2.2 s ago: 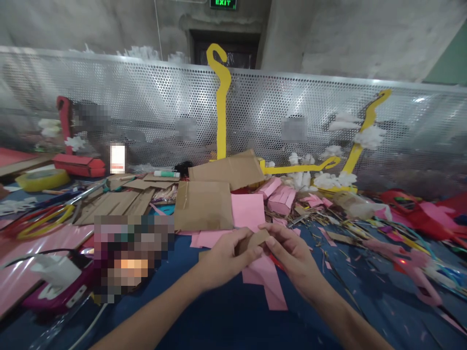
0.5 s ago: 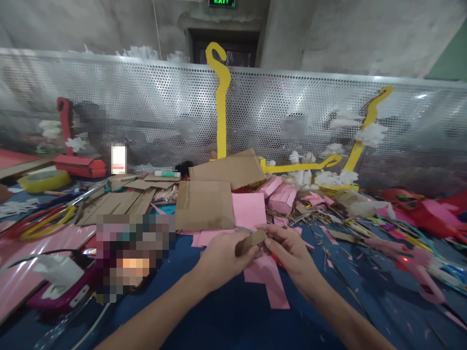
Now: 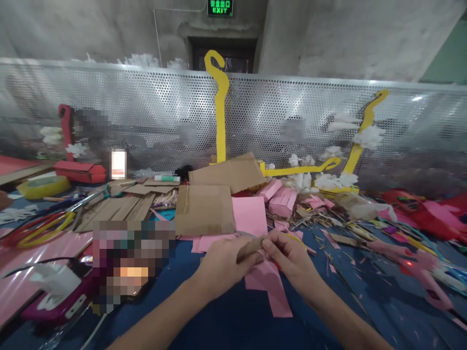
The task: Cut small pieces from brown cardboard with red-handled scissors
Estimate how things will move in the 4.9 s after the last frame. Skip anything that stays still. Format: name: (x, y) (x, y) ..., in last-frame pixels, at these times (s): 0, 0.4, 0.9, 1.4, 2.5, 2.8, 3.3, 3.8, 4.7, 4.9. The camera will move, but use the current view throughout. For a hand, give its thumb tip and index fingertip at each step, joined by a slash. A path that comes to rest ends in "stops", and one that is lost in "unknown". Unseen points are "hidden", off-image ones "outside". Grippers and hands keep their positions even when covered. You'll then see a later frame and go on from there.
small brown cardboard strip: (252, 247) (252, 241) (220, 224) (226, 237) (242, 248) (241, 256) (240, 249) (240, 238) (246, 245) (240, 253)
small brown cardboard strip: hidden hidden (242, 263) (242, 263) (245, 262) (244, 261) (243, 255) (249, 237) (248, 246) (242, 253)
small brown cardboard strip: hidden hidden (222, 257) (222, 257) (235, 257) (236, 260) (236, 253) (238, 243) (246, 246) (240, 253)
left hand: (258, 255)/(258, 256) (256, 247)/(255, 254) (226, 214)/(222, 222) (223, 240)/(219, 248) (242, 258)/(247, 255) (242, 269)/(234, 264) (237, 258)/(241, 254) (252, 248)/(251, 250) (264, 245)/(253, 262) (247, 226)/(253, 247)
right hand: (265, 239)/(268, 253) (280, 226)/(277, 239) (282, 225)/(282, 233) (277, 231)/(280, 238) (259, 249)/(255, 247) (258, 248)/(256, 253) (265, 241)/(262, 246) (257, 237)/(255, 242) (263, 242)/(254, 231) (252, 268)/(262, 218)

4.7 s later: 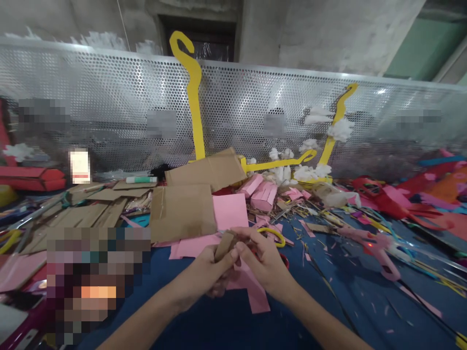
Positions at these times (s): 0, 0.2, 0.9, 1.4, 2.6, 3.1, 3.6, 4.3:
small brown cardboard strip: (224, 248) (217, 257) (228, 265) (230, 265) (229, 289) (228, 237) stops
small brown cardboard strip: (225, 250) (219, 259) (230, 266) (231, 267) (229, 290) (229, 240) stops
small brown cardboard strip: (223, 250) (216, 259) (226, 267) (228, 267) (227, 290) (228, 242) stops
left hand: (240, 247)/(231, 264) (223, 229)/(231, 250) (239, 247)/(243, 259) (236, 247)/(242, 248) (238, 294)/(249, 284) (228, 242)/(228, 228) (229, 246)/(230, 229) (226, 239)/(221, 220)
right hand: (241, 243)/(232, 232) (229, 272)/(240, 219) (229, 298)/(233, 224) (228, 306)/(236, 222) (242, 262)/(240, 259) (251, 233)/(253, 230) (253, 233)/(250, 226) (247, 237)/(248, 227)

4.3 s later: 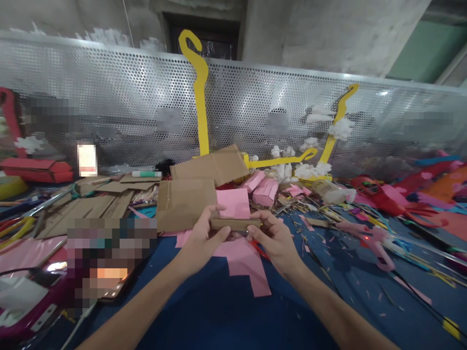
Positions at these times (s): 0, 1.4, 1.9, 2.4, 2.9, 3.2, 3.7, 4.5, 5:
scissors with red and yellow handles: (251, 235) (251, 235) (251, 235) (251, 233) (254, 229) (263, 208) (259, 215) (251, 224) (244, 229)
small brown cardboard strip: (235, 226) (257, 209) (258, 218) (206, 222) (206, 234) (205, 230) (214, 225) (200, 223) (195, 206)
small brown cardboard strip: (235, 227) (227, 223) (242, 243) (231, 247) stops
small brown cardboard strip: (235, 228) (226, 234) (235, 254) (216, 247) stops
left hand: (231, 226)/(226, 211) (217, 211)/(217, 220) (230, 231)/(228, 235) (207, 211)/(204, 214) (211, 212)/(219, 214) (210, 215)/(216, 216) (213, 215)/(212, 211) (206, 210)/(205, 221) (216, 221)/(216, 215)
right hand: (250, 226)/(252, 217) (268, 218)/(264, 220) (264, 229)/(262, 235) (265, 247)/(259, 237) (280, 247)/(272, 242) (269, 232)/(265, 224) (255, 231)/(255, 226) (245, 239)/(247, 228) (247, 245)/(249, 225)

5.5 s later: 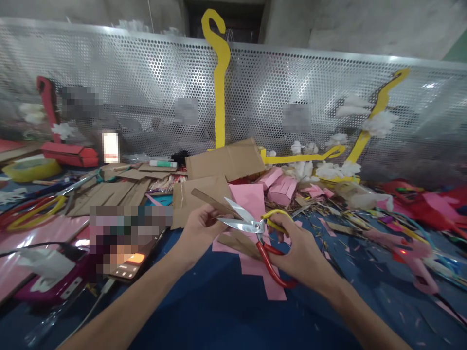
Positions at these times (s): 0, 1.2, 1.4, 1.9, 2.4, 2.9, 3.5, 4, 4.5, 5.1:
scissors with red and yellow handles: (260, 227) (260, 229) (260, 229) (270, 226) (258, 229) (258, 231) (260, 232) (281, 220) (275, 221) (263, 228)
small brown cardboard strip: (212, 201) (210, 202) (210, 202) (219, 202) (215, 205) (215, 206) (215, 208) (226, 200) (219, 206) (211, 203)
left hand: (234, 220)/(235, 211) (231, 219)/(232, 217) (230, 220)/(232, 217) (231, 215)/(235, 210) (230, 216)/(234, 214) (231, 220)/(235, 223) (232, 223)/(235, 223) (219, 205)/(226, 201) (214, 197)/(212, 208) (229, 218)/(227, 211)
right hand: (263, 246)/(265, 223) (270, 246)/(267, 230) (269, 245)/(269, 234) (268, 238)/(275, 236) (264, 243)/(264, 226) (263, 247)/(269, 240) (270, 243)/(272, 243) (268, 234)/(278, 224) (265, 237)/(272, 225) (264, 241)/(265, 227)

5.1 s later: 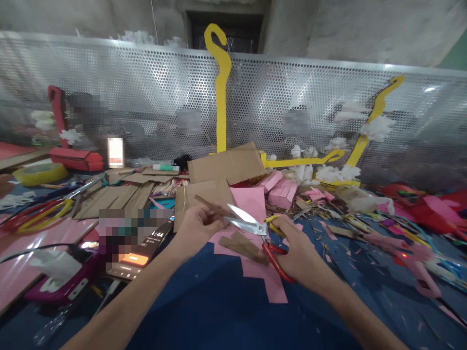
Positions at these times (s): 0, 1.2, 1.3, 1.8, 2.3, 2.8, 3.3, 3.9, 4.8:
scissors with red and yellow handles: (263, 230) (265, 235) (265, 236) (266, 236) (265, 237) (265, 238) stops
small brown cardboard strip: (213, 206) (211, 213) (212, 212) (210, 214) (212, 217) (212, 217) (212, 220) (214, 225) (216, 227)
left hand: (231, 220)/(229, 214) (231, 223)/(226, 218) (231, 224)/(225, 217) (231, 225)/(230, 222) (232, 227)/(226, 220) (233, 228)/(225, 222) (232, 229)/(228, 226) (234, 233)/(232, 229) (235, 233)/(233, 232)
right hand: (264, 243)/(266, 229) (271, 247)/(267, 231) (271, 247)/(266, 232) (272, 246)/(271, 233) (266, 250)/(269, 228) (265, 246)/(271, 235) (270, 244)/(273, 238) (265, 243)/(271, 232) (268, 240)/(271, 233)

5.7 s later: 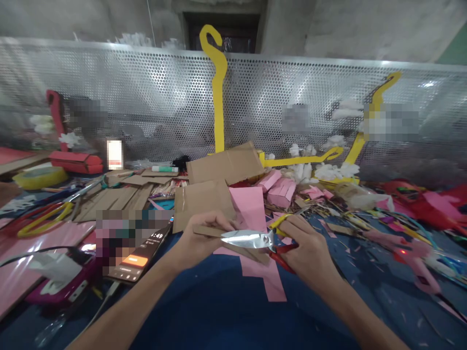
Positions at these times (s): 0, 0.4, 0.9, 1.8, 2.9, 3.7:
scissors with red and yellow handles: (267, 240) (267, 240) (268, 236) (276, 222) (264, 231) (264, 233)
small brown cardboard strip: (215, 232) (215, 231) (217, 219) (223, 218) (219, 211) (219, 212)
left hand: (237, 236)/(234, 236) (235, 236)/(232, 235) (233, 232)/(232, 230) (222, 209)/(218, 217) (225, 216)/(220, 213) (225, 215)/(220, 213)
right hand: (274, 235)/(273, 235) (270, 238)/(272, 240) (268, 240)/(274, 237) (269, 232)/(281, 230) (263, 241)/(269, 232) (265, 243)/(275, 240)

